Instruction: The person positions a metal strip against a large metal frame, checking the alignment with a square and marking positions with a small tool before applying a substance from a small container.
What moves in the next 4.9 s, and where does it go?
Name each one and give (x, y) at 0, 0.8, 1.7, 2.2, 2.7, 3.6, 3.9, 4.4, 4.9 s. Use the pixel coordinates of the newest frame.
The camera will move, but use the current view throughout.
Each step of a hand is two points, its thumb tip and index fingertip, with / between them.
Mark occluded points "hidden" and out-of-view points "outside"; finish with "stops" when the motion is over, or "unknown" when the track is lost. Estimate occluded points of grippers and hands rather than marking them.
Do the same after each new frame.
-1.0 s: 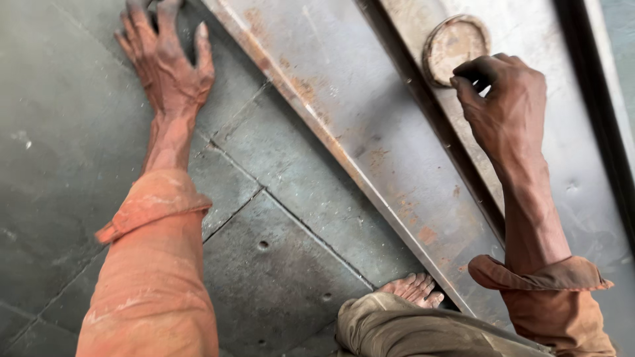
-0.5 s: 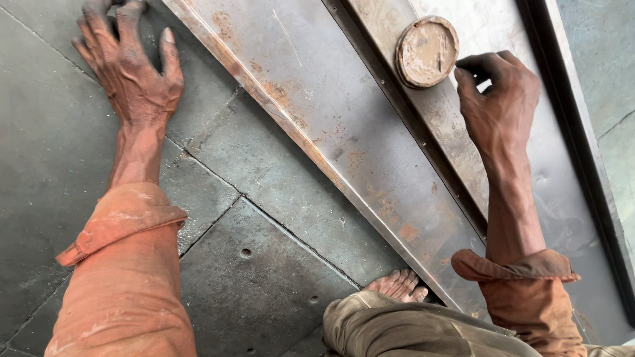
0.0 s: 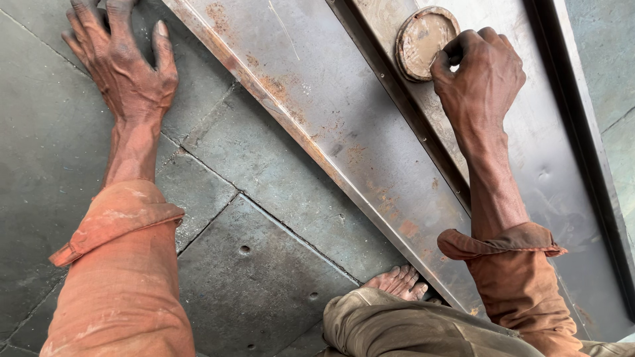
thin applicator stick: (437, 57) (448, 55) (296, 77) (282, 10) (289, 33) (442, 55) (441, 54) (446, 54) (450, 47)
left hand: (158, 39)/outside (158, 30)/outside (160, 37)/(135, 4) unknown
right hand: (448, 58)/(452, 60) (463, 61)/(463, 50) (311, 79)/(312, 79) (301, 8)/(307, 8) (309, 26)/(302, 24) (458, 59)/(457, 56) (457, 55)/(463, 63) (460, 59)/(463, 57) (469, 52)/(472, 53)

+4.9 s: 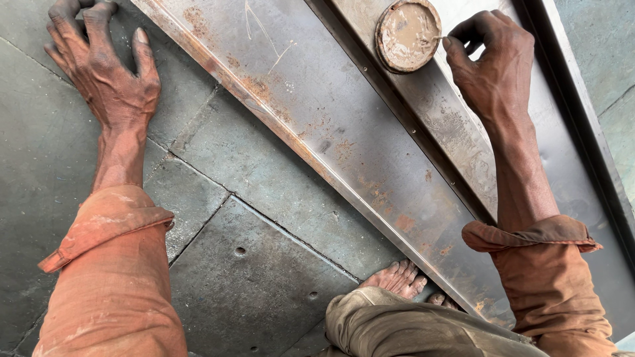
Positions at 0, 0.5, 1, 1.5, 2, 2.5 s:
small round tin of paste: (408, 35) (408, 35) (410, 33) (486, 251) outside outside
right hand: (454, 42)/(458, 43) (451, 41)/(457, 44) (405, 76)/outside (484, 123)/(561, 39) outside outside

